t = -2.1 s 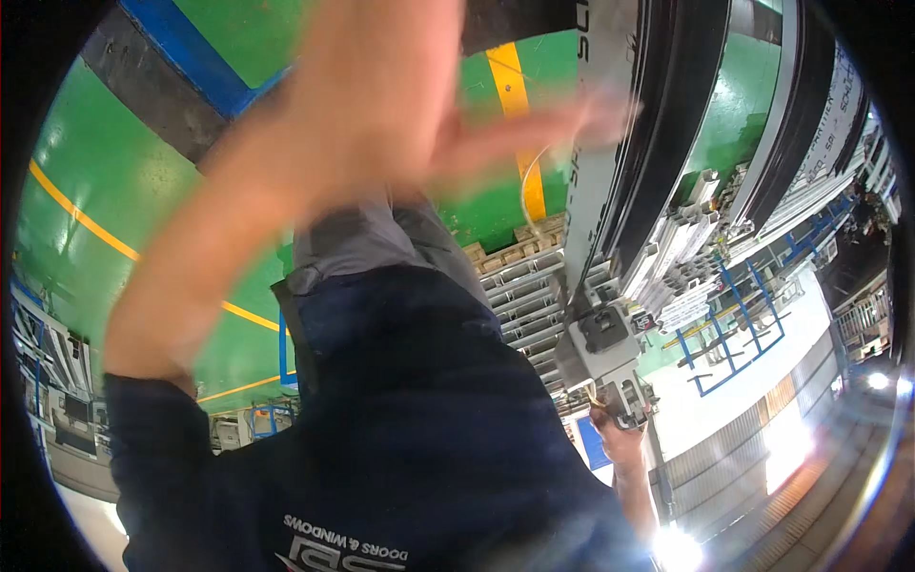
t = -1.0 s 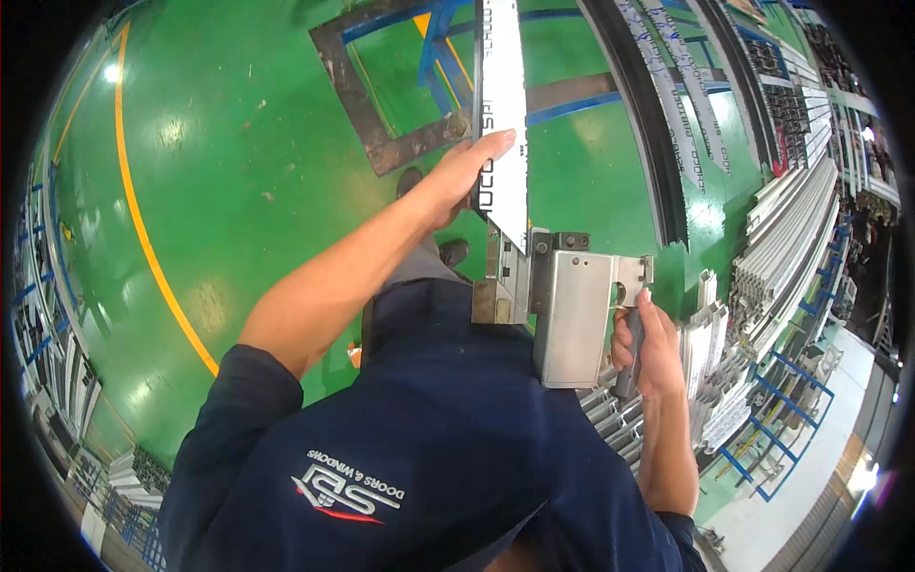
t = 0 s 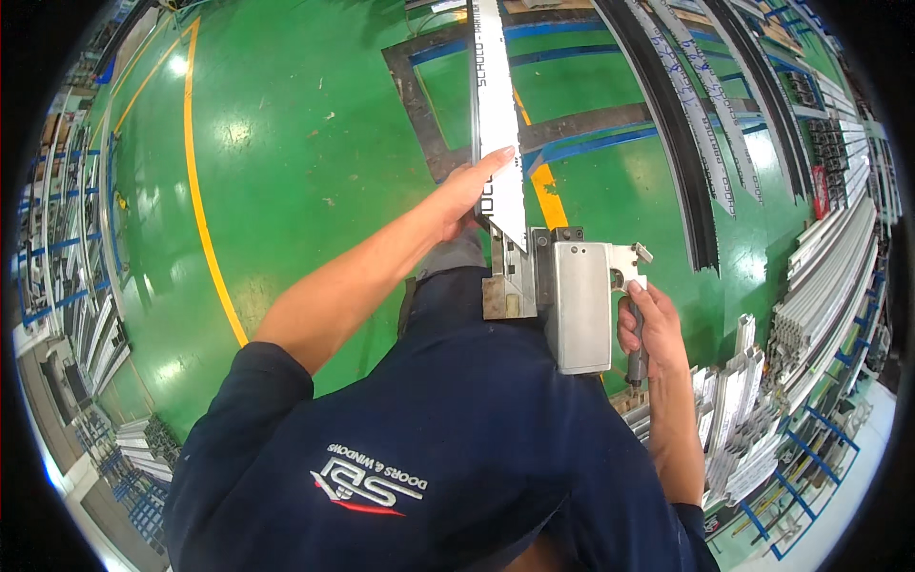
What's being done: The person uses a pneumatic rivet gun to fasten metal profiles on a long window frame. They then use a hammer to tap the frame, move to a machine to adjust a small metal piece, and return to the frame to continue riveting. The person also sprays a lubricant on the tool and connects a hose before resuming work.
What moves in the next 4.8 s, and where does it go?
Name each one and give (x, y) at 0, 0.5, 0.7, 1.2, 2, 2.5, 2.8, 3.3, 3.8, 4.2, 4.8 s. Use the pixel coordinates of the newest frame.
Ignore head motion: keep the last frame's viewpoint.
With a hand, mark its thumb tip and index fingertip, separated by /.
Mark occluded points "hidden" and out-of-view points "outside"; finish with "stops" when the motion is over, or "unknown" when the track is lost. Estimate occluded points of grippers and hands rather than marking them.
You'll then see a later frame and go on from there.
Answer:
silver pneumatic rivet gun: (580, 303) (599, 274) (604, 263) (658, 200) (653, 196) (638, 214) (634, 223) (597, 264) (580, 291) (591, 300) (625, 325)
long black metal profile with white film: (490, 79) (491, 53) (491, 48) (499, 19) (492, 16) (492, 27) (490, 32) (490, 62) (493, 88) (509, 95) (499, 89)
left hand: (508, 151)/(512, 178) (523, 122)/(525, 151) (519, 98)/(525, 129) (534, 42)/(529, 70) (523, 39)/(520, 69) (520, 59)/(520, 84) (518, 69)/(521, 94) (506, 111)/(511, 137) (509, 137)/(519, 166) (526, 142)/(532, 170) (512, 128)/(518, 148)
right hand: (634, 282)/(623, 292) (660, 262)/(649, 275) (683, 251)/(662, 250) (751, 227)/(718, 195) (743, 217)/(710, 193) (728, 235)/(697, 203) (720, 245)/(694, 212) (686, 251)/(650, 262) (628, 280)/(625, 282) (634, 292)/(633, 298) (643, 337)/(634, 353)

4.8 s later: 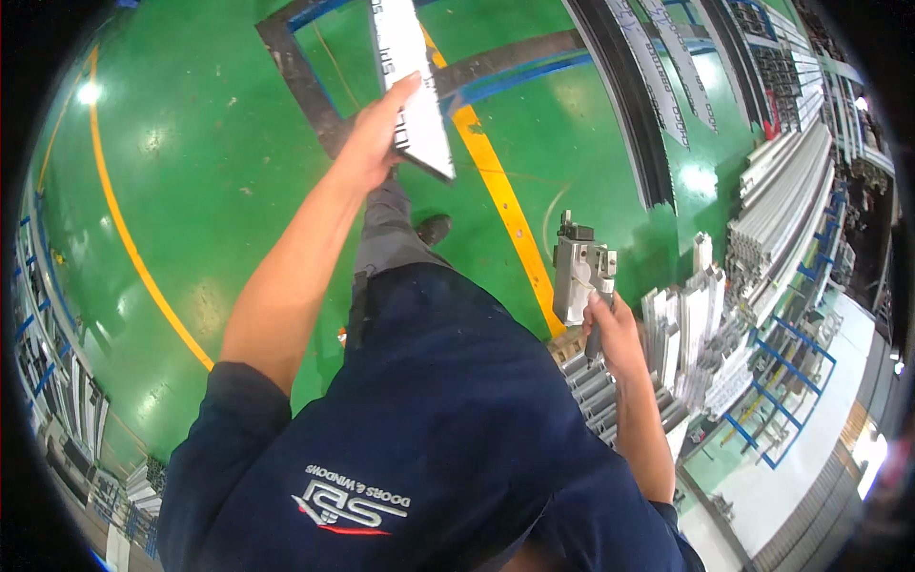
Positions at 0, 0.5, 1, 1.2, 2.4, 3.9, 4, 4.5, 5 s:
silver pneumatic rivet gun: (578, 277) (612, 324) (631, 314) (628, 307) (523, 294) (518, 269) (518, 274) (512, 287) (517, 291)
long black metal profile with white film: (397, 36) (398, 55) (403, 51) (406, 55) (422, 84) (389, 40) (392, 49) (394, 50) (394, 62)
left hand: (418, 79)/(429, 98) (414, 96)/(422, 116) (422, 94)/(423, 110) (426, 94)/(425, 110) (422, 149)/(496, 153) (376, 69)/(426, 23) (370, 73)/(419, 32) (371, 82)/(413, 39) (373, 80)/(416, 40)
right hand: (600, 289)/(591, 305) (685, 345)/(648, 375) (726, 361)/(667, 379) (711, 355)/(666, 372) (524, 349)/(541, 340) (507, 324)/(526, 314) (505, 326)/(523, 321) (491, 339)/(512, 339) (497, 340)/(519, 335)

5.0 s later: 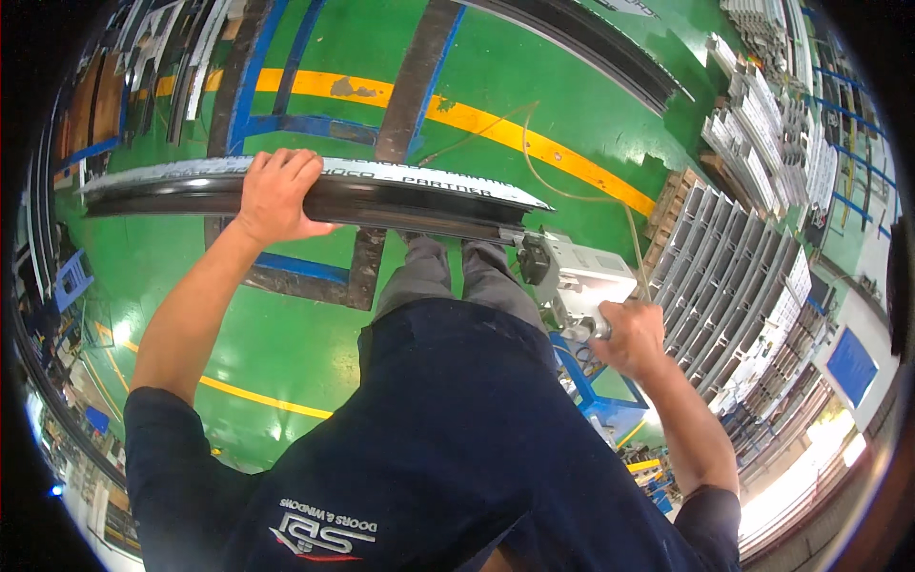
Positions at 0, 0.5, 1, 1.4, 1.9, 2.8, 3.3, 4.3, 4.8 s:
silver pneumatic rivet gun: (583, 280) (576, 266) (516, 265) (515, 255) (529, 248) (532, 242) stops
long black metal profile with white film: (322, 193) (312, 183) (309, 192) (294, 183) (269, 178) (269, 172) (268, 168) (282, 169) (298, 169)
left hand: (325, 219)/(314, 161) (320, 211)/(309, 153) (294, 227)/(264, 184) (266, 505)/(388, 450) unknown
right hand: (590, 334)/(605, 322) (583, 320)/(598, 307) (508, 328)/(517, 319) (516, 313)/(517, 315) (516, 313)/(527, 307) (518, 311)/(530, 303) (521, 309)/(533, 302) (523, 309)/(535, 302) (530, 310)/(541, 299)

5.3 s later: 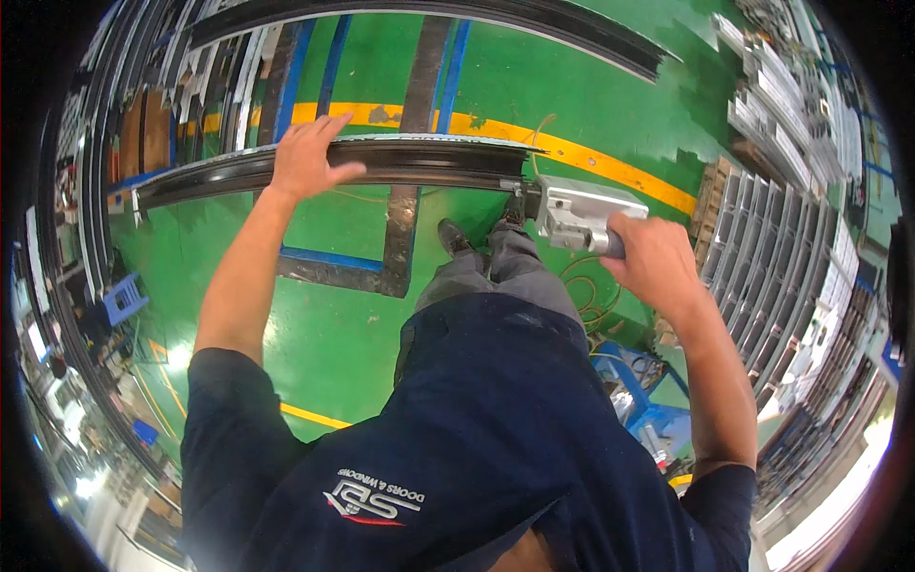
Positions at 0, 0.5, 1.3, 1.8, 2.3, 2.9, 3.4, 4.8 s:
silver pneumatic rivet gun: (583, 214) (593, 224) (591, 218) (586, 220) (609, 245) (612, 248) (608, 246) (623, 258)
long black metal profile with white film: (336, 159) (338, 169) (347, 177) (346, 180) (339, 180) (357, 190) (362, 194) (351, 209)
left hand: (359, 168)/(341, 126) (369, 202)/(346, 145) (367, 206)/(345, 149) (367, 208)/(345, 152) (356, 211)/(333, 154) (347, 216)/(325, 164) (349, 219)/(328, 164) (416, 219)/(454, 197)
right hand: (610, 261)/(621, 238) (618, 285)/(628, 265) (616, 280)/(627, 262) (610, 278)/(624, 257) (633, 299)/(645, 284) (634, 308)/(641, 294) (641, 306)/(647, 289) (668, 231)/(659, 209)

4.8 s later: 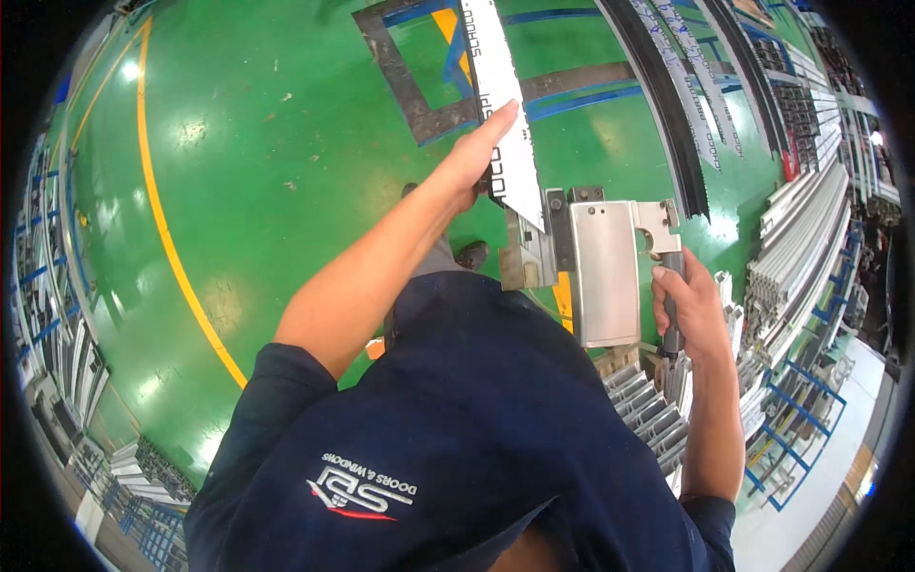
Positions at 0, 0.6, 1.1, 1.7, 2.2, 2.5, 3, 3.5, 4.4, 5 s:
silver pneumatic rivet gun: (603, 269) (605, 270) (672, 232) (691, 218) (698, 193) (707, 174) (713, 155) (705, 153) (674, 174) (611, 248)
long black metal profile with white film: (489, 57) (496, 62) (517, 36) (524, 21) outside (530, 3) outside outside (510, 2) (493, 54)
left hand: (516, 106)/(530, 134) (525, 125)/(522, 143) (561, 69)/(550, 89) (564, 49)/(553, 67) (543, 17)/(536, 49) outside/(522, 33) outside/(519, 5) outside/(517, 18) (543, 18)/(533, 48) (523, 92)/(525, 124)
right hand: (657, 269)/(653, 260) (655, 278)/(647, 258) (732, 253)/(703, 227) (756, 237)/(720, 206) (783, 229)/(743, 196) (798, 206)/(778, 234) (808, 185)/(789, 213) (801, 181)/(783, 211) (767, 210)/(740, 206) (674, 273)/(668, 223)

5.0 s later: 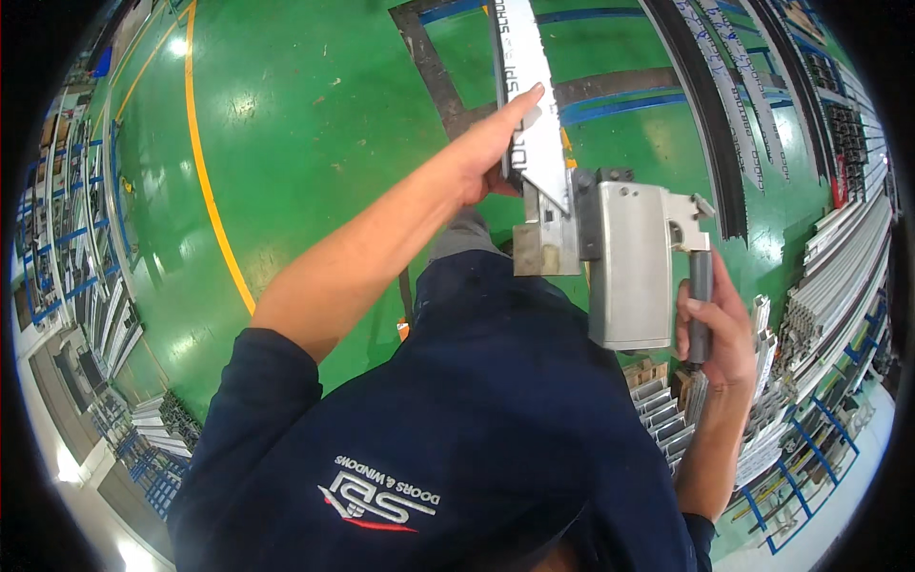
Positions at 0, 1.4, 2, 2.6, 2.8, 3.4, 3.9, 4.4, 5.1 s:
silver pneumatic rivet gun: (632, 263) (586, 288) (591, 290) (577, 287) (580, 289) (568, 296) (572, 295) (563, 295) (555, 248)
long black metal profile with white film: (519, 54) (497, 69) (499, 73) (490, 74) (494, 77) (487, 77) (486, 77) (489, 74) (542, 49)
left hand: (549, 95)/(554, 127) (476, 84)/(517, 53) (475, 83)/(519, 52) (466, 79)/(505, 42) (467, 81)/(507, 44) (461, 81)/(502, 42) (462, 80)/(499, 40) (459, 81)/(500, 40) (535, 255)/(549, 267)
right hand: (692, 298)/(696, 243) (578, 340)/(586, 335) (579, 338)/(590, 334) (558, 340)/(574, 337) (563, 341)/(579, 335) (550, 355)/(570, 342) (555, 355)/(575, 342) (542, 353)/(563, 342) (528, 304)/(542, 280)

